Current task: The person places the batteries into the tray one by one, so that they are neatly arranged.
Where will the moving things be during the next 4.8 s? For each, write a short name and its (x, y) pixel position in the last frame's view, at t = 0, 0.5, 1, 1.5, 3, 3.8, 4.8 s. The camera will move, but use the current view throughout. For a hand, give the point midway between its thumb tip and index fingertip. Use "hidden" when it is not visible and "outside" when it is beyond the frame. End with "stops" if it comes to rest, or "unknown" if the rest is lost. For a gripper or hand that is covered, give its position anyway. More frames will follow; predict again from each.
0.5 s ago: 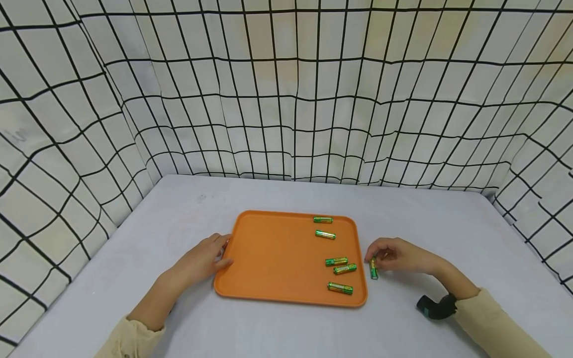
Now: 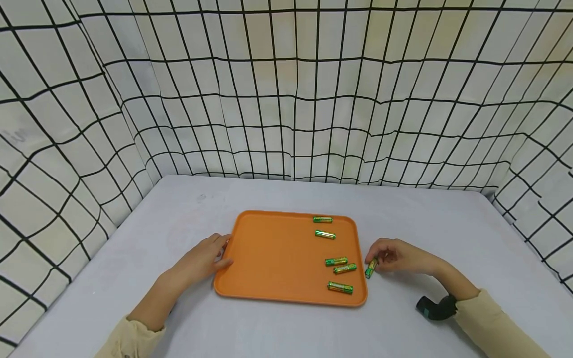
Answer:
green and gold battery: (371, 268) (371, 270) (372, 273) (374, 272) (360, 257) (351, 249) (344, 246)
right hand: (359, 265) (360, 267) (361, 270) (362, 270) (352, 257) (343, 249) (337, 247)

